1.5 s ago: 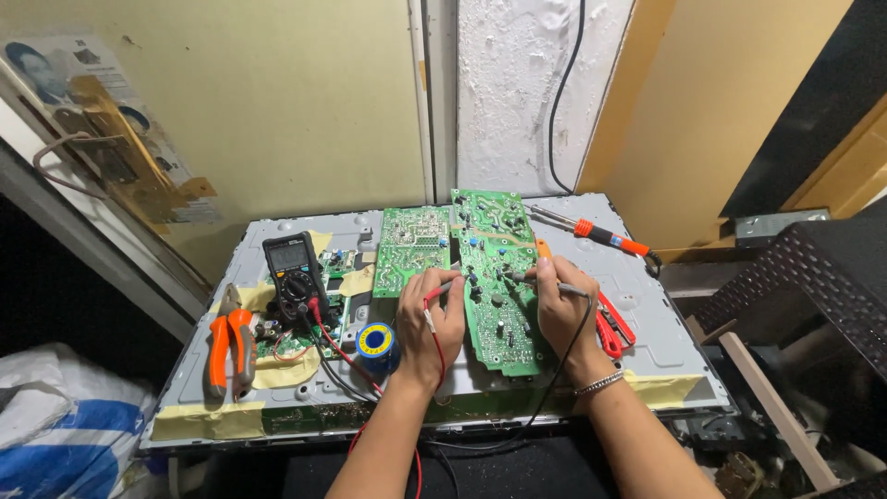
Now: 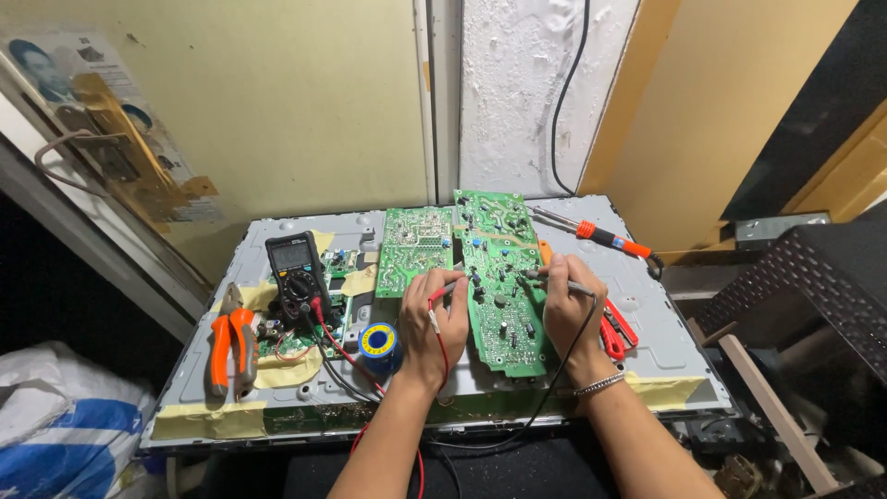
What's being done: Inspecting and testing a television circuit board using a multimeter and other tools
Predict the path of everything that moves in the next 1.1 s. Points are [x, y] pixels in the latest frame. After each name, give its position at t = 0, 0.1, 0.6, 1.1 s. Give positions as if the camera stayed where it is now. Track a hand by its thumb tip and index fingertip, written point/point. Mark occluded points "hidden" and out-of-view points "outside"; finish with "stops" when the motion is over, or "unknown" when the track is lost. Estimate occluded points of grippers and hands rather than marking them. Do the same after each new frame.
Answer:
right hand: [559, 257]/[539, 276] [562, 257]/[540, 277] [543, 253]/[534, 278] [541, 260]/[532, 287]

